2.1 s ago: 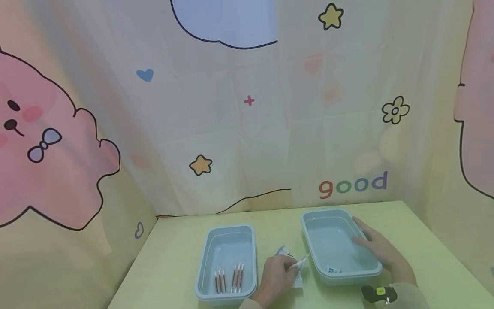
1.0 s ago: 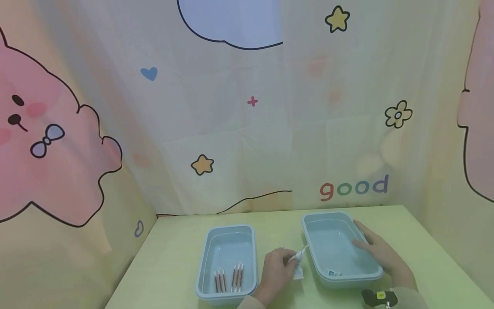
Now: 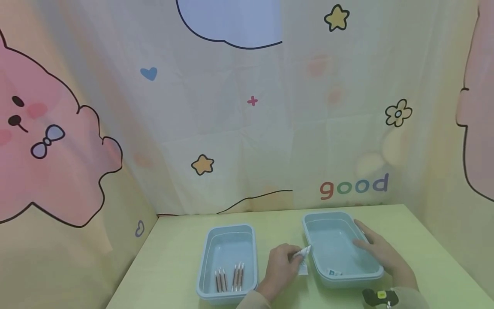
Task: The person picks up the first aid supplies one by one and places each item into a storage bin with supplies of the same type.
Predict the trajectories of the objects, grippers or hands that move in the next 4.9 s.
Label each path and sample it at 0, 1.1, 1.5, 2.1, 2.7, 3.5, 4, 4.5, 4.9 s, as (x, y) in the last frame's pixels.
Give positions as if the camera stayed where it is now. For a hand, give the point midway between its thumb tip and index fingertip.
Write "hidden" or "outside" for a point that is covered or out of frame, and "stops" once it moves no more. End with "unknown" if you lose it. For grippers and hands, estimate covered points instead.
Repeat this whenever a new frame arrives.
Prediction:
clear packet of cotton swabs: (303, 258) (310, 256) (314, 256) (317, 258) (319, 258) (321, 257) (323, 256) (326, 255) (334, 266)
left hand: (302, 247) (308, 243) (312, 244) (316, 247) (317, 246) (317, 246) (316, 246) (318, 246) (322, 246)

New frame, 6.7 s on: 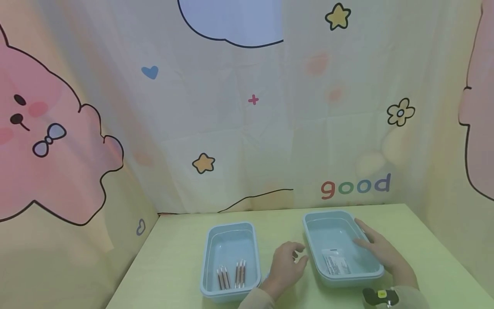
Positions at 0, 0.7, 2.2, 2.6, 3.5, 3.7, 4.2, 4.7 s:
clear packet of cotton swabs: (279, 262) (279, 262) (287, 261) (287, 262) (287, 263) (288, 263) (288, 264) (292, 262)
left hand: (305, 245) (298, 248) (288, 256) (284, 261) (286, 261) (287, 262) (287, 259) (290, 255)

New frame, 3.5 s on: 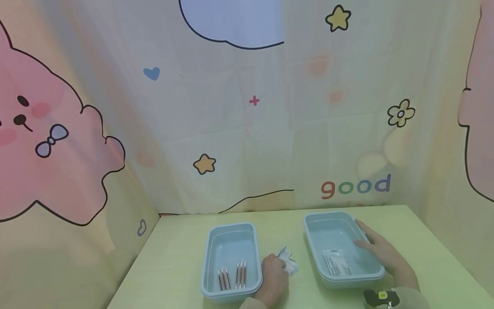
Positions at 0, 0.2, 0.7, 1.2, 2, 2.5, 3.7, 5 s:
clear packet of cotton swabs: (288, 262) (288, 262) (288, 262) (292, 260) (295, 258) (298, 254) (305, 248) (314, 246)
left hand: (286, 261) (287, 262) (288, 260) (291, 256) (294, 252) (296, 247) (300, 240) (309, 239)

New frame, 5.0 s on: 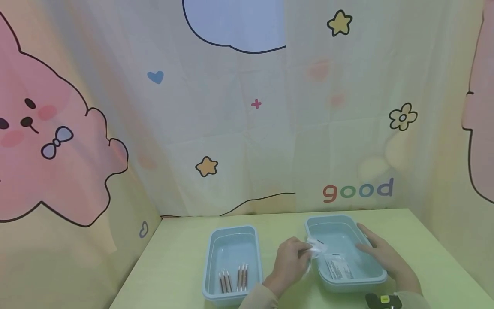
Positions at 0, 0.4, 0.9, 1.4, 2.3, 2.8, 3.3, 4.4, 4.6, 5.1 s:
clear packet of cotton swabs: (315, 251) (319, 252) (322, 253) (326, 254) (332, 253) (336, 254) hidden (341, 253) stops
left hand: (310, 243) (312, 243) (316, 244) (319, 246) (325, 245) (328, 246) unknown

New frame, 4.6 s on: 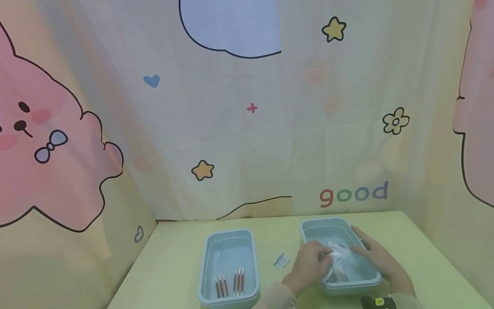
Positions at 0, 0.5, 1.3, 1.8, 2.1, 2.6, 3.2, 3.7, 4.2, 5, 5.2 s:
clear packet of cotton swabs: (337, 256) (338, 256) (341, 266) stops
left hand: (330, 247) (331, 246) (330, 247) (329, 247) (328, 246) (321, 245) (316, 244) (312, 244) (310, 247) (306, 247) (306, 248)

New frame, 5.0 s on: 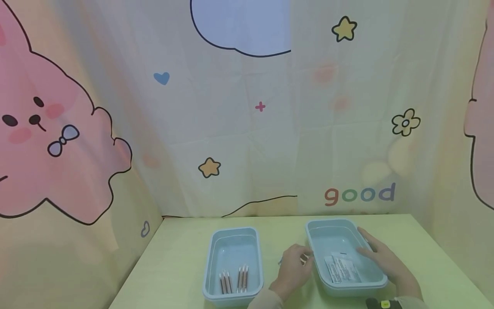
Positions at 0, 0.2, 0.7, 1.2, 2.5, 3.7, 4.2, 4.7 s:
left hand: (311, 248) (311, 248) (310, 249) (308, 251) (300, 253) (288, 244) (285, 249) (284, 251)

